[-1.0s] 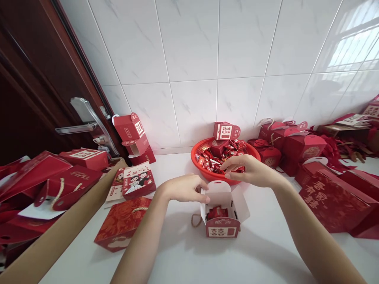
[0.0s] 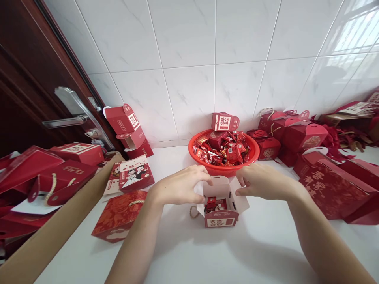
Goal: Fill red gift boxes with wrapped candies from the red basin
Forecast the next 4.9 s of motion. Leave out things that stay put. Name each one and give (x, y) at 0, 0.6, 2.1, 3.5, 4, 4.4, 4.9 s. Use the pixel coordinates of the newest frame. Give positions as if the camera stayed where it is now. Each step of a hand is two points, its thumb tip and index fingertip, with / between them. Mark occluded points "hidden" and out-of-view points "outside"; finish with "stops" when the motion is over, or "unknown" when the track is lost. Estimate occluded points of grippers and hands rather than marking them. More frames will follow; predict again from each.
red gift box with tan rope handles: (220, 211) (219, 210) (219, 208) (235, 199) (250, 194) (250, 200) (271, 167)
left hand: (203, 200)/(212, 191) (212, 207)/(224, 189) (216, 209)/(211, 190) (235, 178)/(239, 156) (235, 175)/(235, 161) (236, 185)/(239, 175) (246, 204)/(239, 202)
right hand: (239, 191)/(251, 189) (224, 198)/(230, 207) (233, 190)/(240, 188) (239, 167)/(242, 170) (247, 164)/(253, 165) (250, 171)/(253, 169) (290, 131)/(295, 133)

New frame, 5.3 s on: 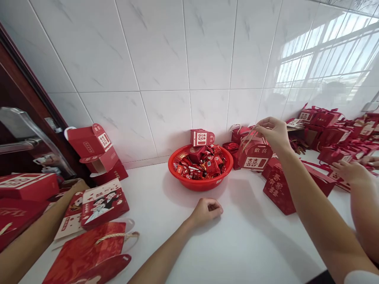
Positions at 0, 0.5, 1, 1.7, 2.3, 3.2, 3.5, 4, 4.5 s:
red gift box with tan rope handles: (255, 155) (251, 162) (250, 166) (248, 163) (249, 163) (251, 167) stops
orange-red patterned gift box: (89, 256) (89, 256) (89, 256) (89, 256) (89, 256) (89, 256) (104, 259) (149, 232) (155, 178)
left hand: (225, 212)/(222, 215) (224, 213)/(221, 215) (223, 213)/(222, 215) (222, 212)/(222, 215) (223, 212)/(221, 215) (139, 209)/(133, 206) (137, 231)/(125, 228) (153, 209)/(153, 205) (141, 169)/(140, 173)
right hand: (253, 129)/(257, 128) (251, 142)/(251, 141) (248, 149)/(246, 148) (243, 167)/(241, 167) (242, 179)/(241, 177) (215, 208)/(217, 213) (214, 211)/(215, 216) (214, 214)/(215, 218) (213, 182)/(211, 181)

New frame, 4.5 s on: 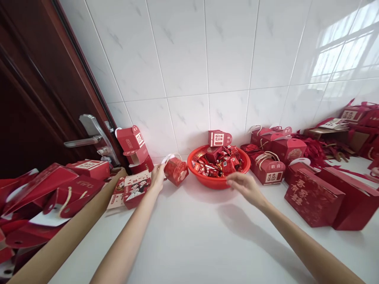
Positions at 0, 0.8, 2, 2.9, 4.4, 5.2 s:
red gift box with red cord handles: (220, 140) (220, 140) (206, 135) (215, 185) (212, 216) (220, 209)
left hand: (166, 162)/(164, 165) (178, 161)/(177, 159) (202, 182)/(207, 173) (187, 160)/(190, 161) (203, 232)/(202, 190) (211, 219)/(213, 193)
right hand: (227, 178)/(226, 178) (220, 137)/(221, 135) (212, 133)/(214, 133) (238, 180)/(231, 181) (222, 208)/(225, 200) (233, 203)/(235, 200)

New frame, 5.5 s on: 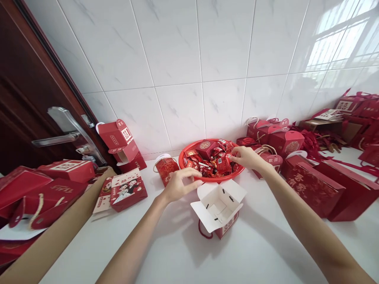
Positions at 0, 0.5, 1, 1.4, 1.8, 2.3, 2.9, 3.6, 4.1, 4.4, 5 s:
handful of red wrapped candies: hidden hidden hidden hidden (218, 153) (223, 149) (228, 148) stops
left hand: (202, 188)/(203, 181) (215, 167)/(213, 156) (220, 162)/(210, 168) (216, 166)/(215, 167) (215, 165)/(217, 160) (217, 157)/(217, 159) (217, 168)/(217, 159) (224, 172)/(218, 171) (227, 177)/(225, 169) (228, 176)/(227, 170) (219, 155)/(215, 155)
right hand: (231, 159)/(233, 162) (223, 153)/(218, 153) (222, 161)/(218, 157) (221, 164)/(215, 158) (218, 159)/(220, 160) (216, 144)/(219, 151) (223, 146)/(226, 145) (229, 144)/(230, 144) stops

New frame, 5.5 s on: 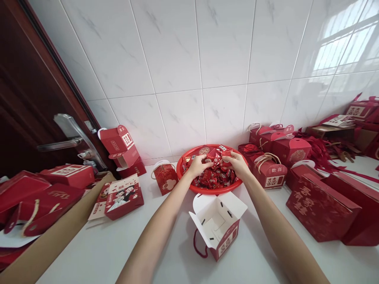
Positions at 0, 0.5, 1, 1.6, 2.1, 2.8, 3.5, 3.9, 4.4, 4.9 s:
left hand: (216, 163)/(214, 160) (216, 164)/(214, 159) (209, 160)/(213, 153) (216, 168)/(217, 158) (218, 166)/(214, 150) (221, 181)/(225, 176) (218, 157)/(215, 155) (222, 164)/(219, 158) (215, 174)/(218, 169) (215, 162)/(217, 164)
right hand: (221, 157)/(223, 156) (217, 160)/(220, 160) (217, 159)/(220, 157) (218, 159)/(220, 156) (215, 164)/(216, 158) (230, 153)/(232, 151) (224, 156)/(227, 155) (221, 156)/(225, 156) (225, 156)/(229, 153) (226, 154)/(230, 153)

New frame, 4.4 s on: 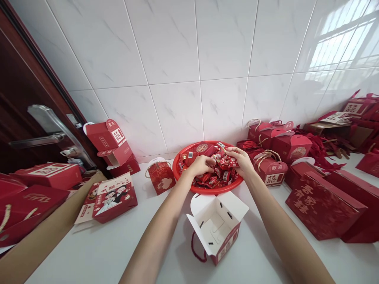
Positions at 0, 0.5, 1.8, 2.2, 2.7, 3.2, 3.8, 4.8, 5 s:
handful of red wrapped candies: (227, 161) (229, 160) (223, 158) (227, 157) (225, 163) (214, 163) (214, 236) stops
red candy packet with round label: hidden hidden (214, 179) (207, 174) (196, 173) (199, 182) (202, 183) (212, 243) (212, 243)
left hand: (214, 172)/(217, 167) (214, 160)/(216, 161) (224, 167)/(225, 170) (214, 162)/(213, 162) (203, 160)/(202, 160) (208, 168)/(209, 167) (206, 170)/(208, 167) (200, 200)/(201, 201) (199, 201)/(203, 203)
right hand: (225, 153)/(229, 151) (225, 152)/(230, 150) (217, 145)/(217, 151) (225, 142)/(222, 145) (222, 155)/(221, 158) (207, 164)/(211, 163) (205, 184)/(209, 186) (231, 170)/(225, 172) (236, 163)/(229, 165)

